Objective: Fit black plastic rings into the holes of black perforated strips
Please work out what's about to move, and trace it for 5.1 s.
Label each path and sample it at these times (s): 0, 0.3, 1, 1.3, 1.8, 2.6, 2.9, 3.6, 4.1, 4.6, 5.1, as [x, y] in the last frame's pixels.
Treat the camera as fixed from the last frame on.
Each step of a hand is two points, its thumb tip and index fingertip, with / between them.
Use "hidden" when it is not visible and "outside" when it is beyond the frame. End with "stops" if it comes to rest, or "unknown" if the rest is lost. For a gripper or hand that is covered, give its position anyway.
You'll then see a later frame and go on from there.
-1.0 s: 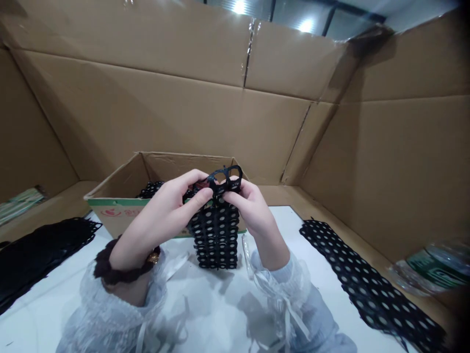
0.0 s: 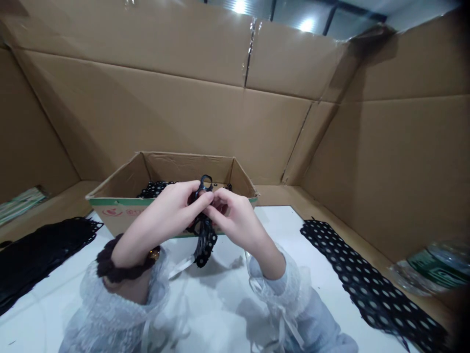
black perforated strip: [204, 233] [202, 233] [185, 219] [182, 214] [191, 221] [189, 238] [192, 243] [190, 234] [183, 214] [194, 227] [181, 241]
small black plastic ring: hidden hidden [294, 153] [242, 159] hidden hidden hidden hidden hidden hidden hidden
small black plastic ring: hidden hidden hidden hidden hidden hidden hidden [260, 173] [234, 180] hidden hidden
left hand: [215, 196]/[205, 208] [208, 195]/[202, 206] [176, 176]/[176, 184] [174, 176]/[175, 179] [198, 195]/[195, 198] [210, 193]/[204, 204] [211, 196]/[194, 211] [188, 182]/[178, 200] [192, 185]/[192, 183] [200, 191]/[198, 189] [181, 185]/[181, 180]
right hand: [204, 206]/[209, 211] [206, 201]/[210, 206] [310, 156]/[298, 156] [240, 167]/[242, 156] [195, 195]/[189, 186] [210, 189]/[195, 188] [207, 202]/[202, 199] [266, 168]/[255, 166] [237, 168]/[234, 168] [198, 199]/[204, 198] [298, 161]/[291, 145]

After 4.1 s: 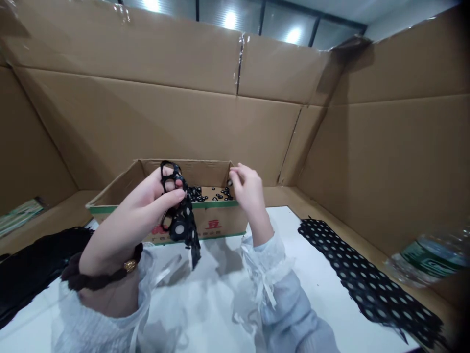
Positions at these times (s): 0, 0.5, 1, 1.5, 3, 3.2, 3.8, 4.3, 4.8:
black perforated strip: [182, 218] [192, 229] [181, 243] [183, 242] [186, 243] [187, 241] [205, 231] [181, 210] [181, 228]
small black plastic ring: hidden hidden hidden hidden hidden [204, 205] [239, 190] hidden hidden
left hand: [189, 189]/[189, 188] [197, 195]/[195, 193] [179, 190]/[179, 185] [193, 197]/[187, 182] [199, 199]/[200, 175] [201, 202]/[202, 179] [196, 193]/[204, 181] [186, 182]/[182, 181] [188, 191]/[182, 184]
right hand: [233, 172]/[230, 172] [195, 202]/[201, 201] [287, 164]/[280, 149] [187, 206]/[188, 196] [199, 199]/[196, 200] [203, 203]/[200, 200] [251, 182]/[240, 180] [229, 173]/[228, 167] [200, 194]/[194, 191]

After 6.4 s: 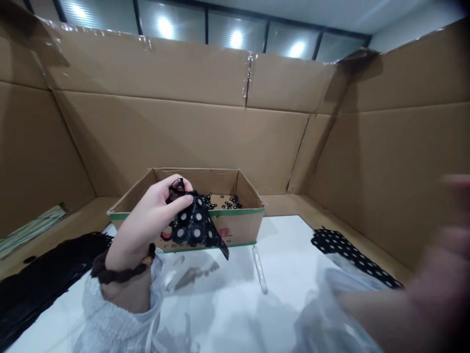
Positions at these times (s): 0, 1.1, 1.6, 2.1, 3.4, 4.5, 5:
black perforated strip: [195, 225] [186, 228] [196, 233] [208, 232] [192, 227] [197, 225] [188, 218]
left hand: [194, 195]/[189, 195] [188, 199]/[182, 197] [198, 201]/[192, 199] [199, 200]/[200, 198] [200, 201]/[196, 180] [196, 195]/[186, 180] [200, 196]/[191, 181]

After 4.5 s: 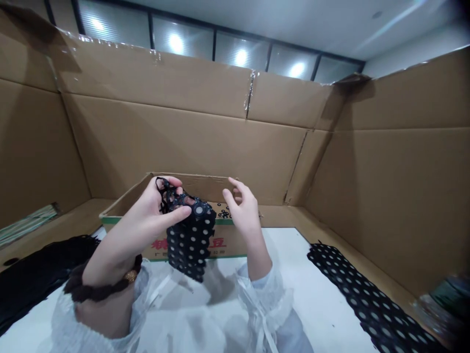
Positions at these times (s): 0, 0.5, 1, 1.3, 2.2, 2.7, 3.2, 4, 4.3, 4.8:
black perforated strip: [190, 233] [182, 225] [178, 228] [188, 241] [187, 238] [188, 225] [203, 215] [187, 211] [181, 228] [183, 236]
left hand: [192, 203]/[183, 187] [196, 204]/[188, 188] [183, 204]/[185, 191] [193, 206]/[178, 202] [195, 194]/[198, 197] [198, 198]/[196, 203] [199, 192]/[200, 196] [189, 196]/[186, 192] [196, 199]/[191, 191] [187, 191]/[185, 188]
right hand: [227, 191]/[227, 181] [203, 204]/[201, 209] [235, 192]/[238, 179] [193, 213]/[185, 199] [189, 217]/[203, 213] [195, 211]/[194, 218] [228, 188]/[222, 194] [190, 211]/[190, 198] [197, 205]/[195, 206] [242, 186]/[241, 184]

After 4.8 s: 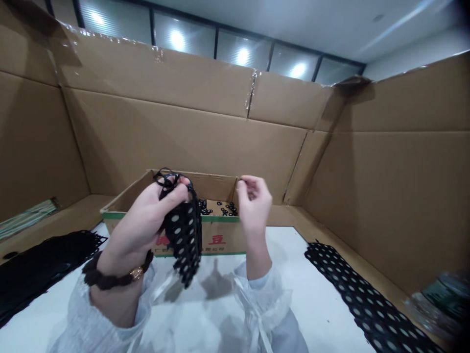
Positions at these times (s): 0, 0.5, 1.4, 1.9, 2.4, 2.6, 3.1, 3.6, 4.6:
black perforated strip: [184, 231] [179, 227] [197, 212] [180, 228] [180, 242] [187, 242] [195, 241] [174, 235] [186, 230]
small black plastic ring: hidden hidden hidden hidden hidden hidden [209, 210] [299, 186] hidden
left hand: [189, 187]/[187, 185] [186, 192]/[181, 182] [190, 200]/[189, 195] [195, 204]/[197, 204] [196, 204]/[199, 206] [203, 201]/[201, 209] [207, 217]/[199, 220] [179, 194]/[174, 200] [188, 192]/[182, 197]
right hand: [242, 184]/[241, 182] [189, 205]/[187, 201] [196, 205]/[197, 196] [190, 212]/[191, 199] [202, 205]/[201, 199] [206, 205]/[210, 200] [213, 212]/[207, 206] [299, 187]/[299, 187] [281, 178]/[277, 171]

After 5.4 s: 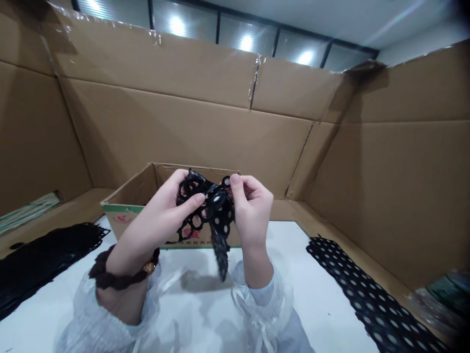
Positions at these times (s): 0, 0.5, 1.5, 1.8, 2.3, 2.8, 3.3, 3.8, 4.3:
black perforated strip: [212, 209] [185, 216] [180, 202] [179, 202] [182, 225] [183, 236] [188, 231] [182, 224] [191, 225]
small black plastic ring: [227, 181] [280, 174] hidden hidden hidden hidden hidden hidden hidden
small black plastic ring: hidden hidden [205, 192] [283, 173] hidden hidden hidden hidden hidden
left hand: [209, 192]/[204, 186] [186, 190]/[187, 183] [196, 194]/[191, 174] [173, 191]/[172, 168] [180, 200]/[187, 175] [166, 179]/[173, 159] [193, 202]/[187, 213] [182, 191]/[177, 204] [200, 200]/[196, 203]
right hand: [234, 174]/[227, 185] [286, 169]/[272, 181] [206, 188]/[205, 194] [283, 170]/[275, 174] [200, 196]/[188, 187] [187, 208]/[192, 217] [191, 197]/[202, 196] [280, 170]/[275, 177] [202, 189]/[199, 191]

